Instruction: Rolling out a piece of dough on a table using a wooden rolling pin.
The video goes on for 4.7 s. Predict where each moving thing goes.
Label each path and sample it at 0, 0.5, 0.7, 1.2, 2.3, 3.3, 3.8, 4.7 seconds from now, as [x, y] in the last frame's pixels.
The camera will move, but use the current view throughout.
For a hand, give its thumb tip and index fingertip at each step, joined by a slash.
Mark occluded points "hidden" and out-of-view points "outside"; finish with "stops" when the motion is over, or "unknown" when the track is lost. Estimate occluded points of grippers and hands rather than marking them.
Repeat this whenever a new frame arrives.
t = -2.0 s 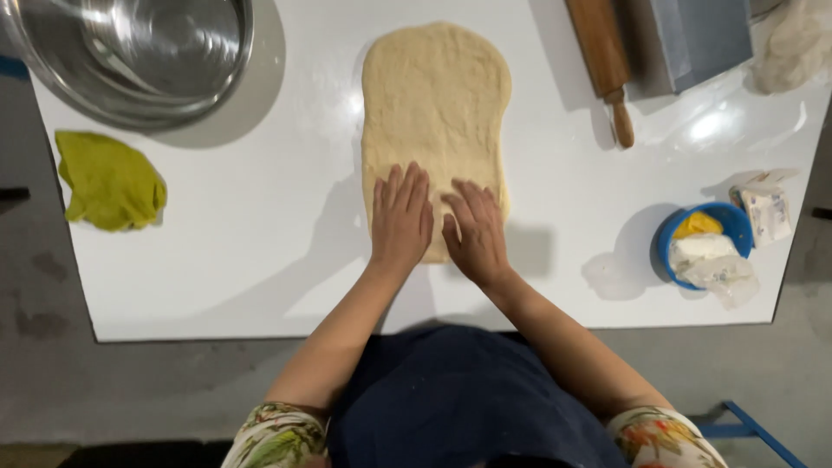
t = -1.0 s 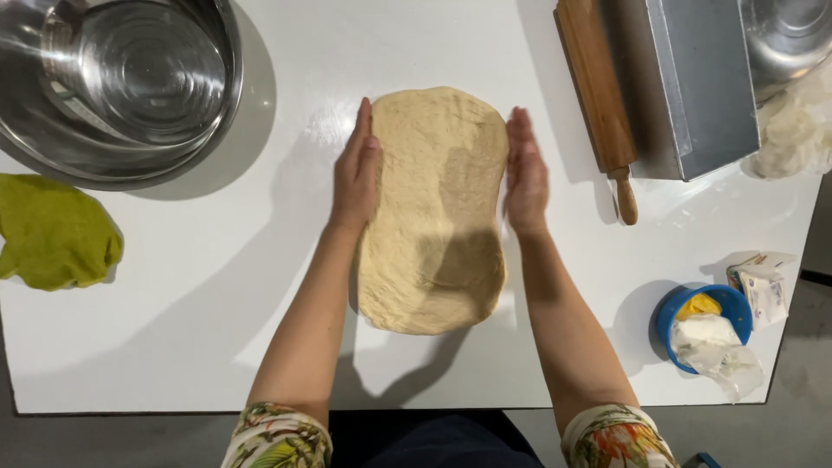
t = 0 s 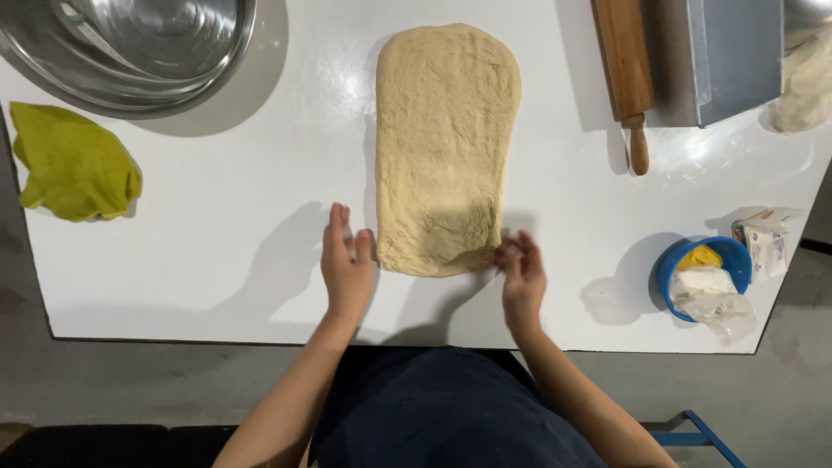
wooden rolling pin: [623, 45] [623, 45] [623, 45] [623, 45] [619, 18] [454, 182] [454, 89] outside
large steel mixing bowl: [127, 26] [127, 26] [127, 26] [127, 26] outside hidden hidden outside
left hand: [365, 232]/[333, 204] [415, 230]/[409, 227] [405, 241]/[407, 231] [414, 222]/[384, 190] [143, 1]/[89, 16] [346, 144]/[332, 162] [330, 55]/[332, 74] outside
right hand: [512, 250]/[519, 232] [469, 241]/[476, 227] [483, 256]/[482, 237] [462, 248]/[482, 216] [620, 138]/[645, 118] [542, 191]/[541, 191] [566, 63]/[564, 98] outside

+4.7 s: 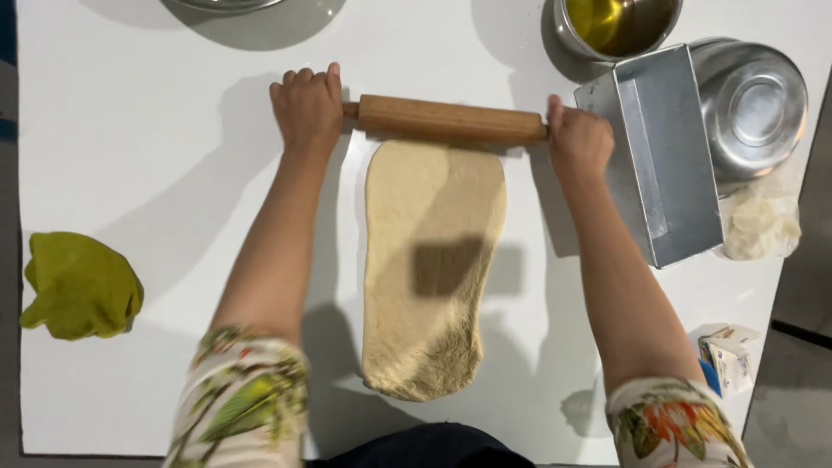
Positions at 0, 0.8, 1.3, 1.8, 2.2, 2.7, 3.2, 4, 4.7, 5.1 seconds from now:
wooden rolling pin: [450, 121] [417, 136] [455, 211] [479, 157] [462, 136] [377, 191] [390, 125] [472, 184] [466, 123] [488, 144]
left hand: [339, 65]/[330, 100] [310, 101]/[309, 118] [365, 161]/[347, 190] [377, 115]/[370, 131] [361, 62]/[349, 97] [282, 148]/[281, 164] [285, 64]/[282, 87] [374, 166]/[365, 178] [348, 68]/[337, 99] [391, 78]/[378, 101]
right hand: [553, 99]/[563, 132] [521, 117]/[527, 134] [552, 207]/[560, 225] [573, 154]/[572, 172] [557, 132]/[562, 159] [483, 184]/[495, 207] [500, 111]/[509, 143] [572, 163]/[569, 182] [568, 106]/[568, 142] [581, 148]/[565, 172]

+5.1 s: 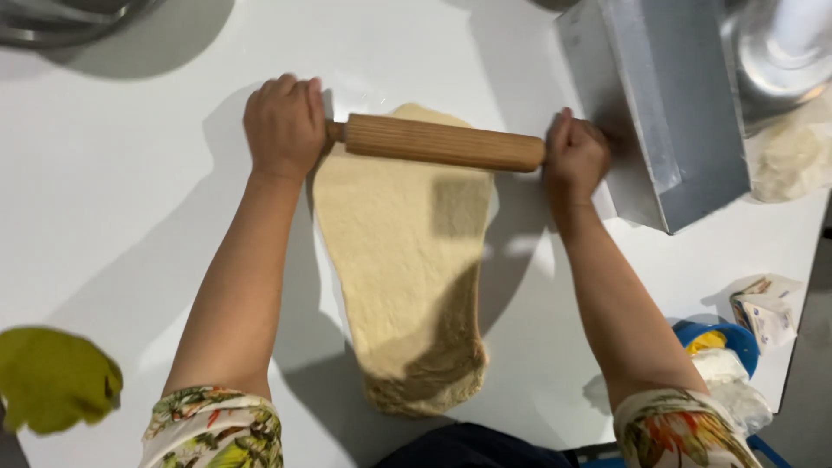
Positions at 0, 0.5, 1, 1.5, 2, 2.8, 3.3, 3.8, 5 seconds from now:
wooden rolling pin: [443, 144] [423, 165] [476, 371] [413, 268] [367, 348] [404, 383] [385, 455] [426, 363] [443, 388]
left hand: [314, 80]/[309, 107] [287, 95]/[281, 137] [368, 364]/[366, 366] [264, 244]/[267, 253] [242, 307]/[244, 308] [291, 339]/[291, 342] [271, 434]/[270, 433] [330, 410]/[333, 409] [333, 379]/[331, 388]
right hand: [565, 111]/[551, 141] [539, 140]/[542, 178] [568, 326]/[572, 338] [530, 217]/[541, 241] [465, 347]/[469, 351] [496, 365]/[503, 379] [472, 431]/[478, 442] [488, 268]/[502, 285] [529, 361]/[542, 369]

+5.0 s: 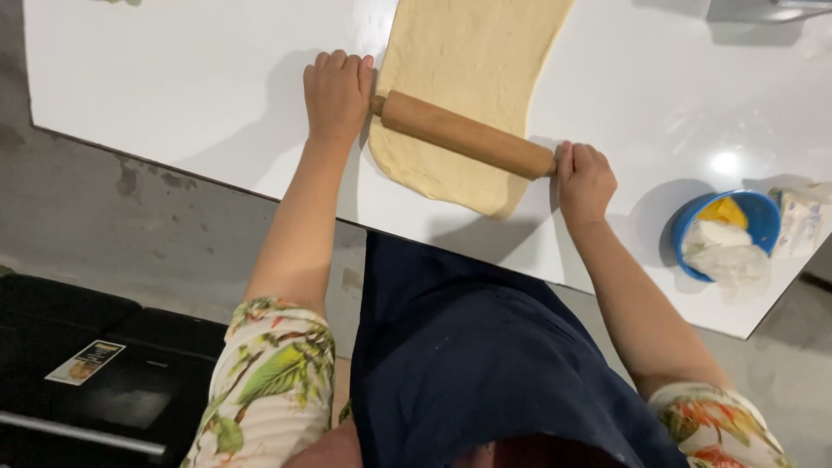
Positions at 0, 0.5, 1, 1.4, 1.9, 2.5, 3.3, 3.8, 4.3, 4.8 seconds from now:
wooden rolling pin: [467, 135] [431, 217] [406, 163] [346, 188] [393, 163] outside outside outside outside outside
left hand: [367, 59]/[358, 81] [354, 126]/[343, 140] [355, 26]/[349, 35] [278, 64]/[273, 70] [291, 79]/[287, 95] outside outside outside outside outside
right hand: [561, 146]/[567, 167] [522, 241]/[523, 258] [470, 236]/[465, 249] [425, 242]/[423, 252] [491, 174]/[491, 201] outside outside outside outside outside

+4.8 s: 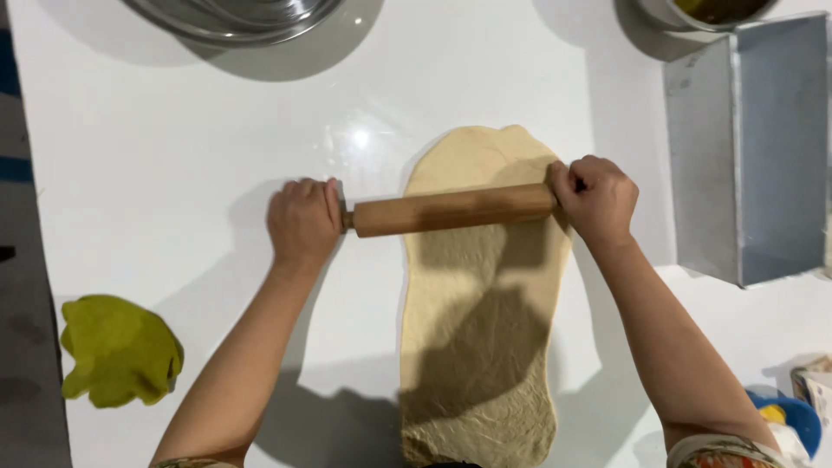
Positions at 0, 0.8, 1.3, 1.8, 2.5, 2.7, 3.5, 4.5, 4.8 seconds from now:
wooden rolling pin: [454, 209] [439, 132] [514, 232] [572, 151] [516, 167] [526, 121] [469, 238] [511, 223] [495, 242]
left hand: [332, 181]/[324, 206] [310, 114]/[304, 154] [454, 117]/[436, 132] [513, 24]/[493, 43] [400, 91]/[392, 118] [406, 46]/[398, 79] [345, 185]/[341, 212] [399, 187]/[378, 224] [381, 237]/[374, 245]
right hand: [559, 164]/[575, 189] [560, 50]/[571, 84] [608, 272]/[597, 288] [678, 197]/[656, 212] [638, 152]/[635, 184] [652, 101]/[649, 135] [645, 230]/[617, 225] [649, 202]/[647, 208] [593, 198]/[609, 216]

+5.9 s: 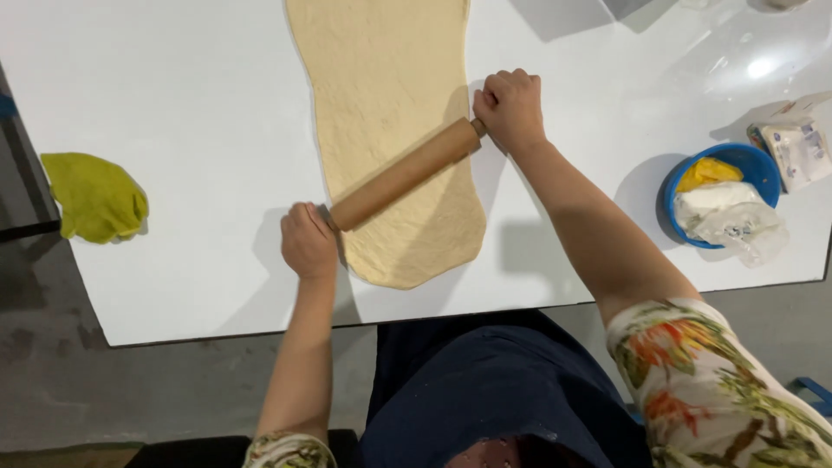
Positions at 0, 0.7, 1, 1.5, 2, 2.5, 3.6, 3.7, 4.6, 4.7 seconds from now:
wooden rolling pin: [404, 175] [445, 237] [430, 208] [431, 284] [389, 245] [354, 310] [355, 110] [346, 66] outside [380, 50]
left hand: [311, 203]/[312, 212] [343, 237]/[341, 237] [322, 187]/[321, 195] [328, 266]/[324, 272] [292, 189]/[291, 197] [272, 255]/[268, 257] [240, 100]/[244, 111] [223, 58]/[230, 70] outside [244, 16]/[247, 32]
right hand: [478, 95]/[495, 108] [541, 186]/[563, 209] [526, 171]/[537, 187] [522, 250]/[537, 263] [485, 243]/[495, 260] [448, 304]/[456, 319] [463, 47]/[467, 65] [456, 0]/[463, 20] outside outside/[510, 30]

